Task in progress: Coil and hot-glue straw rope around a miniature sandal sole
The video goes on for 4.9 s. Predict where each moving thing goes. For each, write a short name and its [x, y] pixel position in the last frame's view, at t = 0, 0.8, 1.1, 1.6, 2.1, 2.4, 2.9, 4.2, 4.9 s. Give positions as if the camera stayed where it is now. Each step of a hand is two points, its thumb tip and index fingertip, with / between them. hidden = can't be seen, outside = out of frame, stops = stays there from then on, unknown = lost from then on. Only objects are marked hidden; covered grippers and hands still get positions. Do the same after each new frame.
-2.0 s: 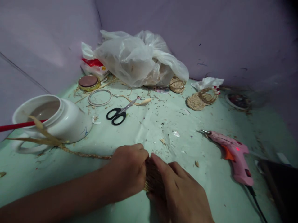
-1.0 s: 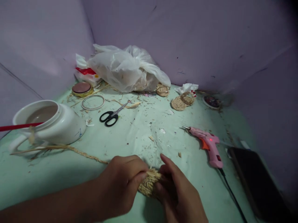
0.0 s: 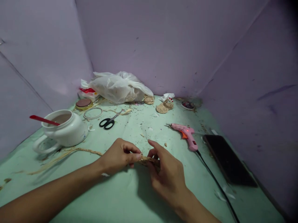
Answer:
coiled straw rope sandal sole: [150, 162] [149, 162] [148, 162] [148, 163] [143, 161] [145, 160] [144, 162] stops
left hand: [144, 157]/[142, 159] [143, 158]/[140, 161] [142, 157]/[140, 160] [143, 156]/[139, 159] [143, 151]/[141, 148] [144, 148]/[141, 149] [144, 152]/[141, 155] [142, 154]/[142, 155] [144, 148]/[145, 152]
right hand: [152, 161]/[148, 143] [152, 162]/[148, 144] [153, 163]/[144, 152] [154, 162]/[146, 147] [149, 156]/[145, 142] [150, 155]/[145, 141] [144, 156]/[142, 150] [146, 154]/[144, 149] [148, 152]/[150, 142]

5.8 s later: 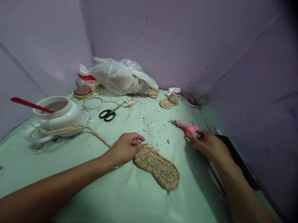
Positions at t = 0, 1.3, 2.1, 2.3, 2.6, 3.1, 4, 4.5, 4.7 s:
coiled straw rope sandal sole: [157, 166] [156, 167] [155, 167] [155, 168] [156, 167] [156, 167] [152, 156] [149, 149] [150, 149]
pink hot glue gun: [190, 129] [190, 148] [177, 155] [177, 155] [180, 156] [191, 145] [186, 130] stops
left hand: [142, 150]/[145, 143] [141, 149]/[144, 143] [141, 150]/[143, 143] [141, 150]/[144, 143] [141, 150]/[144, 143] [141, 150]/[144, 143] [147, 149]/[147, 144] [148, 139]/[144, 145] [148, 141]/[144, 146]
right hand: [191, 134]/[198, 134] [187, 164]/[180, 155] [173, 166]/[176, 175] [172, 166]/[176, 176] [175, 167]/[177, 175] [185, 158]/[188, 160] [155, 156]/[156, 153] [154, 151]/[150, 141] [155, 151]/[151, 147]

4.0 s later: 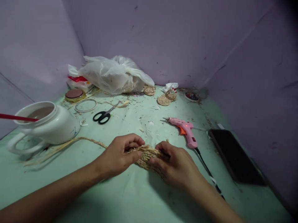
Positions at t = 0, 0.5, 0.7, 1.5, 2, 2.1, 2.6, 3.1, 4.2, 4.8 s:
coiled straw rope sandal sole: [150, 159] [146, 151] [147, 152] [147, 156] [147, 156] [147, 157] [147, 158] [147, 157] [145, 159] [142, 158]
left hand: [143, 153]/[144, 147] [144, 142]/[140, 148] [144, 144]/[141, 149] [143, 151]/[141, 154] [142, 152]/[140, 154] [142, 152]/[140, 154] [142, 153]/[140, 154] [143, 154]/[141, 154] [142, 153]/[141, 153] [136, 156]/[139, 150]
right hand: [153, 159]/[154, 155] [152, 153]/[147, 142] [153, 153]/[148, 149] [152, 156]/[146, 154] [153, 156]/[147, 155] [152, 157]/[146, 155] [146, 160]/[146, 155] [143, 161]/[147, 154] [149, 165]/[139, 156] [147, 163]/[141, 156]

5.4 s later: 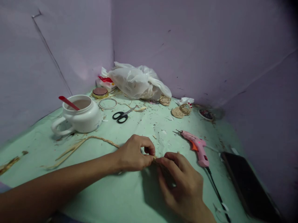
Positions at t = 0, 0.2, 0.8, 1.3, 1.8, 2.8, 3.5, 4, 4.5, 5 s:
coiled straw rope sandal sole: [159, 163] [169, 169] [170, 168] [166, 171] [157, 168] [160, 151] [161, 156] [158, 157] stops
left hand: [152, 158]/[154, 159] [151, 157]/[153, 157] [159, 153]/[160, 137] [153, 150]/[149, 149] [162, 152]/[153, 156] [158, 142]/[151, 143] [162, 160]/[156, 157] [161, 155]/[161, 149] stops
right hand: [162, 169]/[157, 161] [166, 166]/[168, 158] [167, 159]/[166, 163] [166, 156]/[163, 157] [166, 160]/[161, 151] [165, 162]/[165, 148] [181, 147]/[180, 147] [167, 163]/[169, 147] [164, 162]/[167, 149] [164, 163]/[167, 149]

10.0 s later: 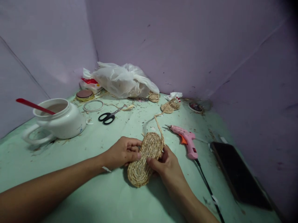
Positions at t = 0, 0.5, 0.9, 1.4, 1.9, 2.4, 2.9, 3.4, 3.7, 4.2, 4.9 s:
coiled straw rope sandal sole: [145, 159] [135, 135] [135, 135] [133, 136] [132, 132] [135, 131] stops
miniature straw sandal with red and white beads: [170, 106] [170, 106] [170, 105] [170, 100] [139, 146] [142, 150] stops
left hand: [147, 157]/[150, 150] [137, 137]/[136, 128] [134, 135]/[135, 129] [126, 127]/[122, 120] [139, 149]/[140, 145] [142, 152]/[144, 146] [143, 154]/[145, 149] [142, 155]/[145, 149] [143, 153]/[145, 149] [144, 156]/[142, 154] [144, 155]/[148, 148]
right hand: [146, 158]/[152, 146] [167, 141]/[171, 134] [179, 102]/[181, 102] [179, 97]/[183, 97] [156, 145]/[159, 137] [149, 154]/[151, 143] [147, 155]/[150, 143] [146, 157]/[149, 143] [146, 157]/[149, 142] [148, 156]/[151, 142] [147, 156]/[152, 141]

